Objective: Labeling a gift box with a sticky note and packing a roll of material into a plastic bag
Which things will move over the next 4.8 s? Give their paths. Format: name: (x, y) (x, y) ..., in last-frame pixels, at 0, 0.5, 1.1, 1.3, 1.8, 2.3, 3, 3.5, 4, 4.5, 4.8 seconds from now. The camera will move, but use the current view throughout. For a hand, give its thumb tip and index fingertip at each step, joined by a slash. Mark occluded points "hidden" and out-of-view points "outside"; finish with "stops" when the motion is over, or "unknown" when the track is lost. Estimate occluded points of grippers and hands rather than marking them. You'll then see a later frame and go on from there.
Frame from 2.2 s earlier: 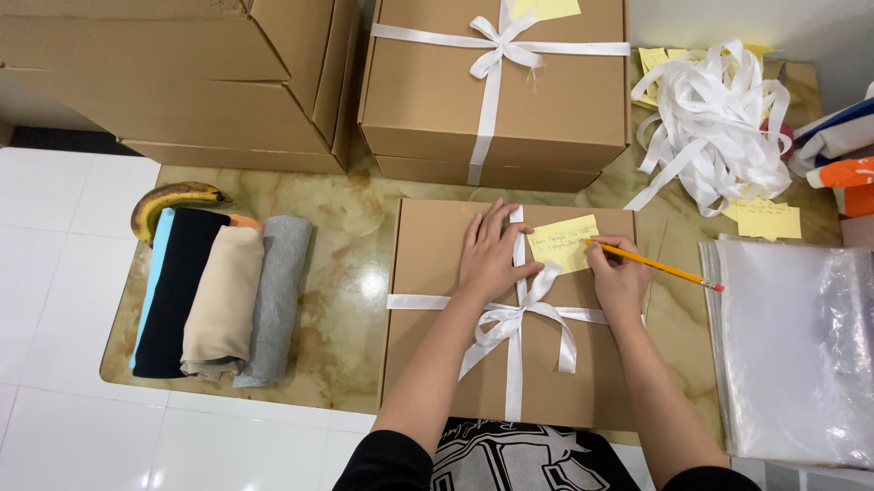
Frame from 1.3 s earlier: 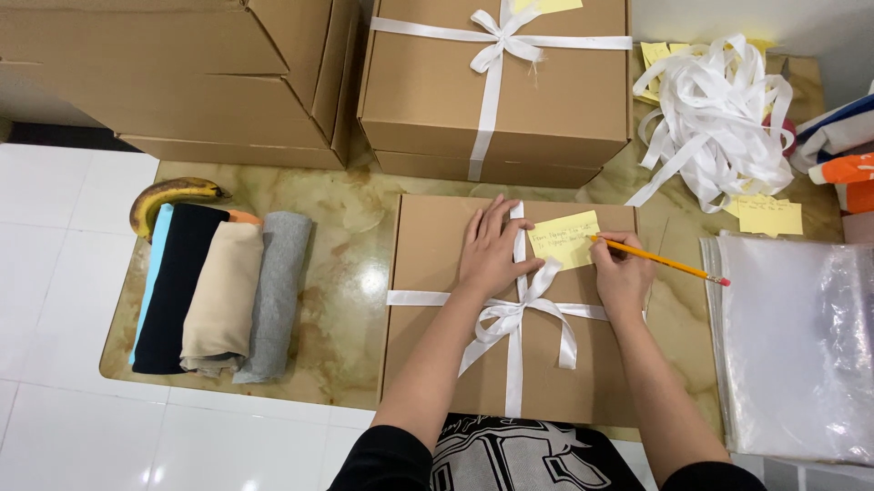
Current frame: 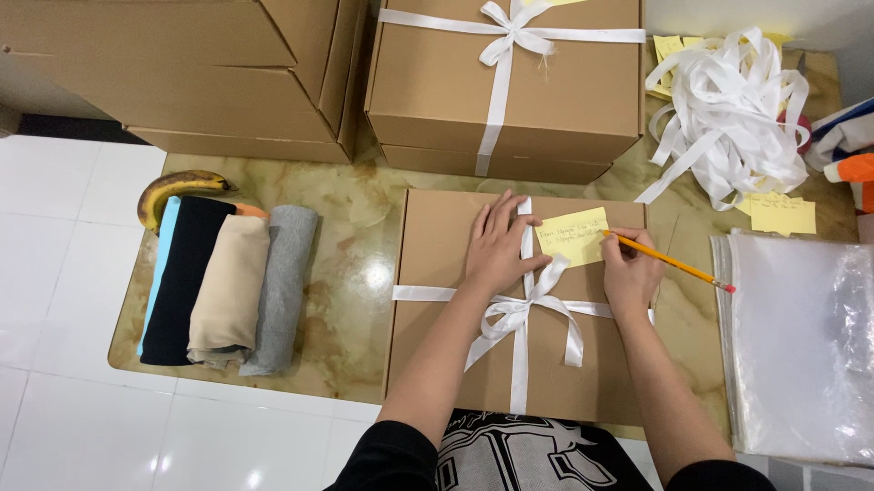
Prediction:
yellow pencil: (668, 261) (669, 259) (731, 224) (717, 246) (703, 243) stops
yellow sticky note with handwriting: (572, 237) (572, 237) (579, 238) (579, 238) (579, 238) (581, 244) (591, 249) (580, 273) (598, 281) (610, 351) (610, 351)
left hand: (550, 261)/(536, 226) (549, 262)/(536, 226) (551, 261)/(538, 225) (550, 261)/(537, 225) (551, 262)/(539, 226) (550, 263)/(541, 227) (529, 262)/(520, 260) (524, 261)/(519, 255) (531, 272)/(531, 234) (530, 271)/(529, 236) (529, 272)/(526, 228)
right hand: (611, 238)/(612, 234) (614, 238)/(613, 235) (698, 228)/(684, 246) (684, 255)/(679, 276) (685, 251)/(699, 264) (609, 223)/(609, 217) (620, 229)/(620, 224) (591, 234)/(591, 230) (588, 228)/(589, 223) (616, 220)/(617, 211) (662, 274)/(665, 262)

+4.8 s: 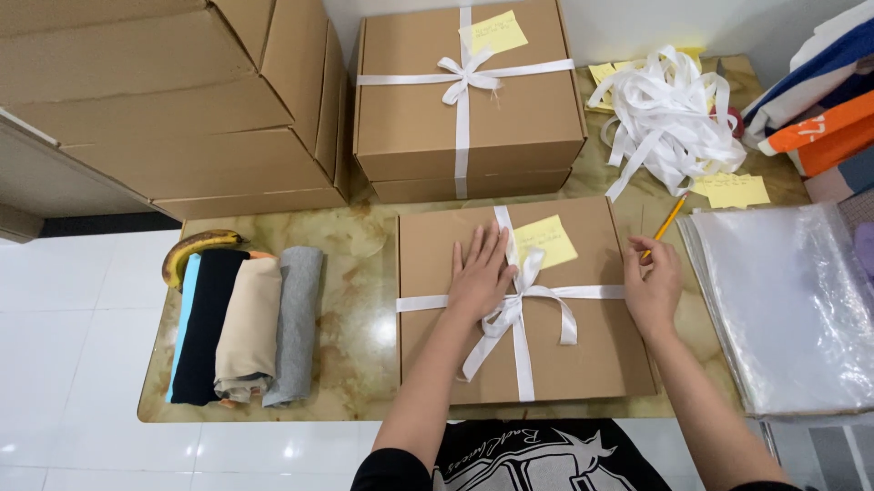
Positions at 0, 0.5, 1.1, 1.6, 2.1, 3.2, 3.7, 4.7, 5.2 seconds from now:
cardboard gift box with white ribbon: (518, 296) (518, 293) (516, 290) (526, 255) (493, 56) (466, 40) stops
clear plastic zip bag: (784, 307) (784, 307) (784, 307) (784, 307) (784, 307) (784, 307) (784, 307) (784, 307) (850, 312)
left hand: (514, 266)/(505, 230) (455, 275)/(456, 259) (391, 308)/(401, 310) (374, 291)/(383, 280) (330, 186)/(349, 174) (440, 133)/(411, 128) (462, 195)/(468, 187) (686, 280)/(691, 286) (692, 277)/(702, 281)
right hand: (633, 251)/(632, 240) (616, 318)/(639, 331) (622, 309)/(625, 317) (681, 299)/(672, 293) (645, 85)/(631, 89) (591, 67)/(609, 37) (664, 229)/(691, 204) (719, 348)/(738, 323) (772, 336)/(762, 345)

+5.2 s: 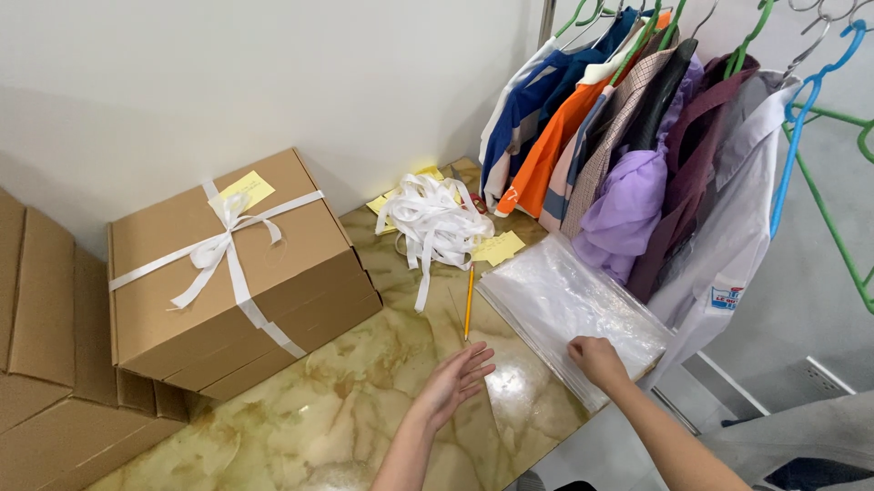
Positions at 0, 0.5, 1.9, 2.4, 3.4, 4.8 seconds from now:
clear plastic zip bag: (576, 316) (537, 311) outside outside outside outside
left hand: (471, 349)/(486, 344) (492, 328)/(503, 318) outside outside outside outside
right hand: (570, 347)/(571, 356) (532, 311)/(534, 312) outside outside outside outside

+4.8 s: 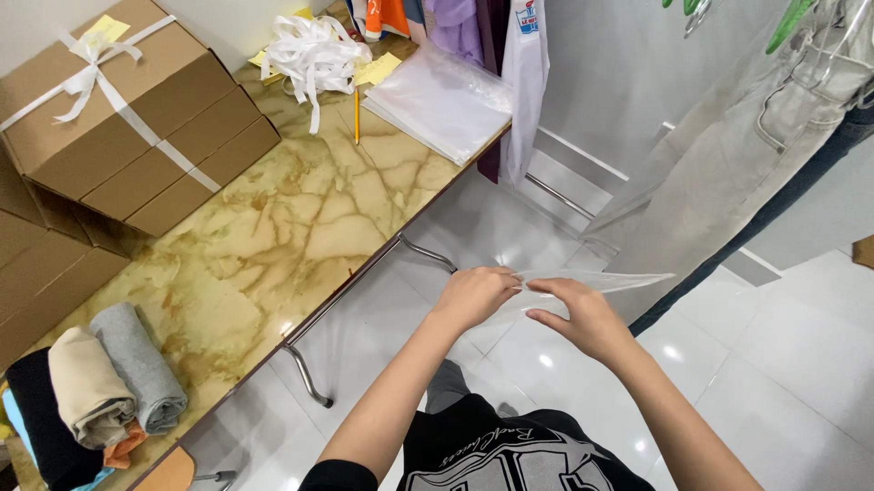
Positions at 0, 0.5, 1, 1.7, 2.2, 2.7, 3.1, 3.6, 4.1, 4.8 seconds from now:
clear plastic zip bag: (560, 300) (565, 316) (556, 308) (539, 243) (542, 265) (582, 193) (499, 191) (359, 123) (294, 159) (268, 156)
left hand: (515, 291)/(519, 289) (488, 301)/(528, 275) (466, 292)/(507, 259) (464, 294)/(503, 238) (460, 291)/(500, 251) (488, 277)/(529, 246) (397, 277)/(416, 231) (299, 209)/(302, 205) (258, 235)/(261, 220) (90, 354)/(51, 360)
right hand: (532, 313)/(528, 286) (515, 297)/(517, 293) (506, 322)/(530, 277) (500, 264)/(512, 243) (531, 262)/(551, 257) (556, 161)/(590, 119) (446, 193)/(493, 129) (324, 168)/(357, 103) (240, 236)/(268, 199) (211, 241)/(237, 203)

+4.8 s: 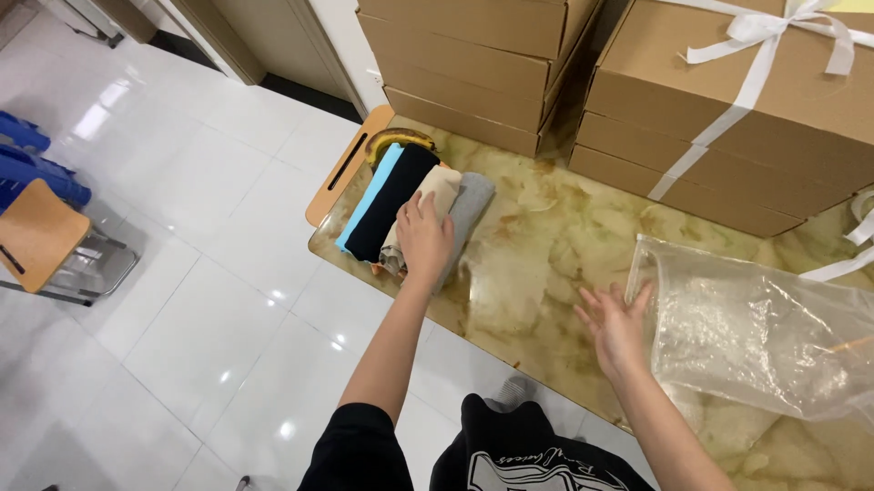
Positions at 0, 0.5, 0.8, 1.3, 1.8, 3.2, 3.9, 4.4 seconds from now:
clear plastic zip bag: (758, 331) (767, 338) (773, 343) (781, 345) (864, 383) outside outside outside
rolled beige cloth: (422, 215) (424, 218) (431, 213) (569, 285) (714, 382) outside outside outside
left hand: (445, 218)/(431, 196) (440, 224)/(402, 212) (454, 223)/(409, 208) (584, 285)/(575, 259) (735, 420)/(723, 381) (815, 465)/(800, 460) (786, 448)/outside outside
right hand: (597, 293)/(656, 287) (624, 305)/(627, 302) (622, 323)/(629, 322) (720, 330)/(722, 293) (804, 418)/(795, 401) outside/(817, 487) outside/(871, 458) outside

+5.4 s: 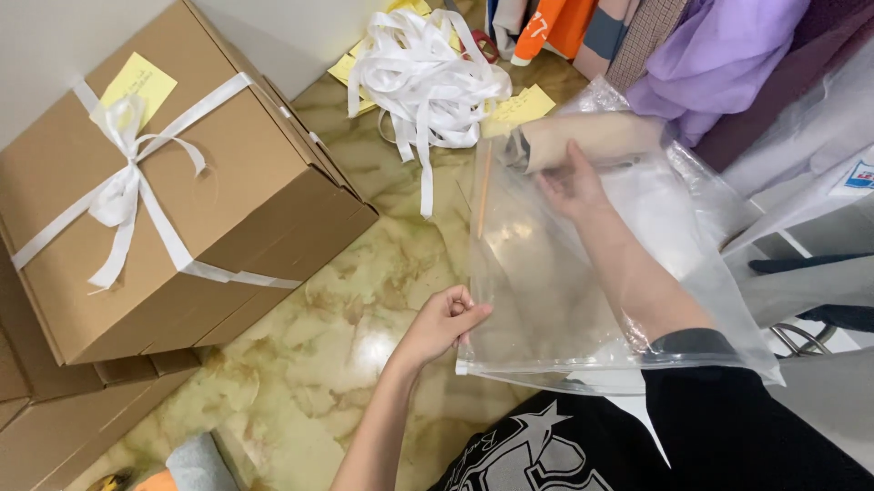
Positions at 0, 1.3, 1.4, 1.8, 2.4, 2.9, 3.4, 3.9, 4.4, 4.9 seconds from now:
clear plastic zip bag: (601, 252) (557, 294) (551, 299) (537, 298) (539, 274) (541, 283) (544, 289) (539, 288) (537, 284) (539, 277)
rolled beige cloth: (584, 142) (566, 184) stops
left hand: (486, 311)/(472, 315) (446, 322)/(444, 326) (440, 336)/(436, 340) (429, 333)/(417, 305) (532, 240)/(536, 202) (518, 264)/(521, 230) (478, 233)/(464, 207) (463, 195)/(463, 198) (466, 178)/(464, 180) (537, 240)/(539, 204)
right hand: (572, 134)/(554, 156) (534, 471)/(505, 455) (554, 431)/(525, 419) (618, 240)/(631, 209) (543, 251)/(542, 218) (570, 254)/(571, 227) (646, 216)/(661, 210) (645, 221)/(644, 232) (640, 201)/(641, 214) (587, 233)/(600, 204)

